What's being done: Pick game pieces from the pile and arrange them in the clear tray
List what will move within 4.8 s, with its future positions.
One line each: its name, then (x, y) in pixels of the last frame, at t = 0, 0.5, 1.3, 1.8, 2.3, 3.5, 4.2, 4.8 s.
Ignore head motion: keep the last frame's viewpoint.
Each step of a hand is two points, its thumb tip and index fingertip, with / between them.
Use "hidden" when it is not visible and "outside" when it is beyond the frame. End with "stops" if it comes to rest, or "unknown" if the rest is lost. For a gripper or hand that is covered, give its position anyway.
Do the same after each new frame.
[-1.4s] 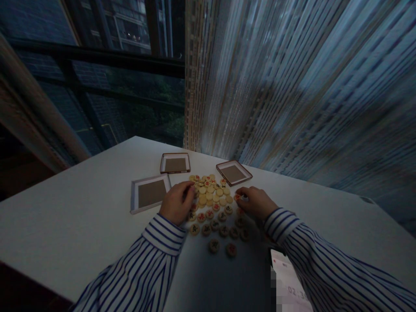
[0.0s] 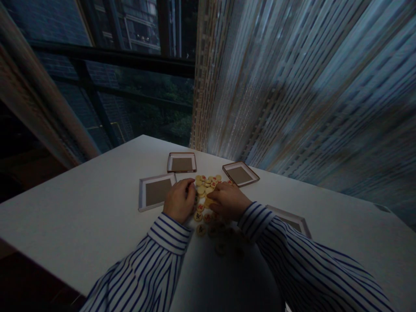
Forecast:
round wooden piece, red character: (209, 201) (210, 201) (212, 195) (212, 192) (212, 194) (188, 218) (189, 221) (189, 221)
left hand: (193, 185)/(195, 181) (193, 185)/(196, 181) (195, 185)/(198, 182) (212, 198)/(211, 187) (211, 198)/(213, 190) (187, 222)/(188, 212) (188, 226)/(190, 214) (187, 227)/(188, 214)
right hand: (211, 206)/(208, 200) (210, 206)/(207, 200) (212, 200)/(211, 194) (215, 194)/(210, 190) (215, 198)/(214, 191) (224, 204)/(218, 204) stops

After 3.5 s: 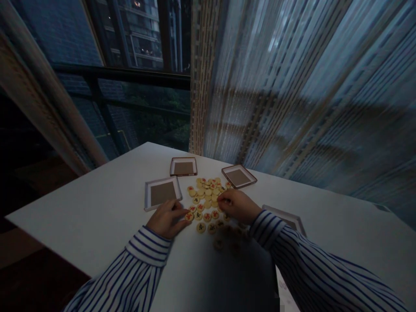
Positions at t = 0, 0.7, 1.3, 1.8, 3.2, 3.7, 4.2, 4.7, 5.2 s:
left hand: (188, 220)/(189, 212) (189, 224)/(191, 213) (189, 226)/(190, 214) (203, 192)/(204, 186) (194, 195)/(197, 192) (194, 194)/(196, 192) (194, 194)/(196, 191) (198, 197)/(201, 194) (201, 199)/(204, 193)
right hand: (222, 204)/(217, 204) (219, 203)/(216, 203) (220, 203)/(217, 201) (224, 204)/(220, 202) (209, 207)/(205, 204) (207, 205)/(204, 199) (210, 201)/(206, 196) stops

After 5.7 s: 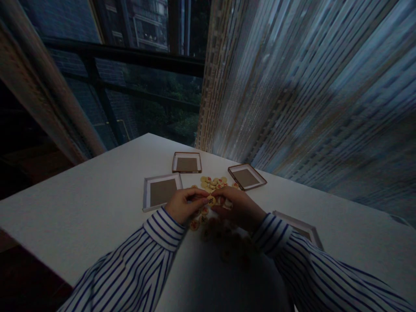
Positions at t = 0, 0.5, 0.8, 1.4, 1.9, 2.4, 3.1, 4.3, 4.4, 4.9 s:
round wooden piece, red character: hidden hidden hidden hidden hidden (223, 199) (221, 200) (221, 195) (221, 195) (214, 200)
left hand: (208, 200)/(209, 197) (205, 193)/(205, 191) (198, 186)/(198, 185) (197, 186)/(197, 185) (198, 188)/(199, 187) (200, 193)/(201, 191) (200, 193)/(201, 191) (206, 201)/(208, 192) (207, 202)/(209, 191) (212, 206)/(211, 195)
right hand: (213, 208)/(210, 198) (214, 205)/(211, 195) (215, 208)/(212, 199) (211, 211)/(209, 202) (210, 211)/(207, 203) (222, 204)/(221, 196) (221, 206)/(217, 198) (220, 200)/(218, 194) (220, 201)/(218, 194) (217, 206)/(216, 199)

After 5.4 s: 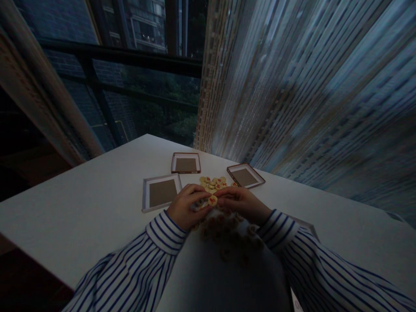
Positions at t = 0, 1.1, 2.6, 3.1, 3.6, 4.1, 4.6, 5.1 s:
round wooden piece, red character: (213, 200) (217, 205) (276, 254) (310, 266) (327, 251) (319, 253) (324, 240) (319, 240)
left hand: (211, 204)/(213, 197) (217, 209)/(217, 201) (284, 271)/(269, 245) (319, 286)/(300, 254) (336, 260)/(325, 242) (323, 256)/(309, 241) (296, 244)/(292, 238) (288, 263)/(291, 257)
right hand: (216, 204)/(214, 199) (260, 192)/(248, 190) (288, 268)/(279, 254) (321, 282)/(314, 267) (337, 265)/(328, 247) (319, 260)/(313, 245) (325, 248)/(323, 238) (323, 248)/(318, 236)

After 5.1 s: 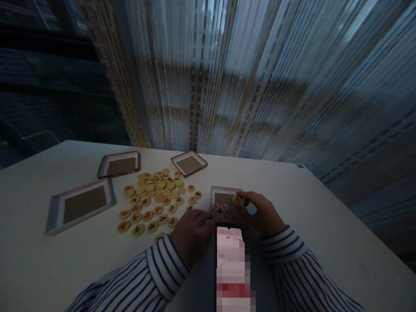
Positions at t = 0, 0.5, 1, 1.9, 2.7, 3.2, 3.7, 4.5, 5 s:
round wooden piece, red character: (237, 199) (236, 201) (235, 201) (234, 204) (231, 207) stops
right hand: (239, 204)/(236, 196) (237, 205)/(235, 200) (236, 205)/(234, 200) (235, 208)/(230, 200) (232, 208)/(230, 208) (233, 209)/(230, 209) (235, 212)/(230, 210) (234, 211)/(231, 212) (236, 211)/(231, 209)

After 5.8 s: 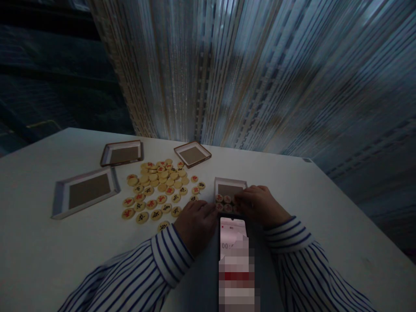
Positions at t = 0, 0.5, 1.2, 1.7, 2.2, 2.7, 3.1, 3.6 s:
left hand: (217, 218)/(219, 212) (217, 219)/(219, 212) (207, 203)/(208, 205) (194, 193)/(193, 193) (147, 203)/(148, 196) (130, 208)/(134, 204) (123, 210)/(128, 205) (116, 191)/(123, 188)
right hand: (241, 204)/(235, 202) (240, 205)/(234, 202) (261, 190)/(254, 188) (260, 190)/(253, 187) (259, 189)/(251, 182) (253, 194)/(246, 184) (229, 201)/(223, 195) (198, 193)/(193, 192)

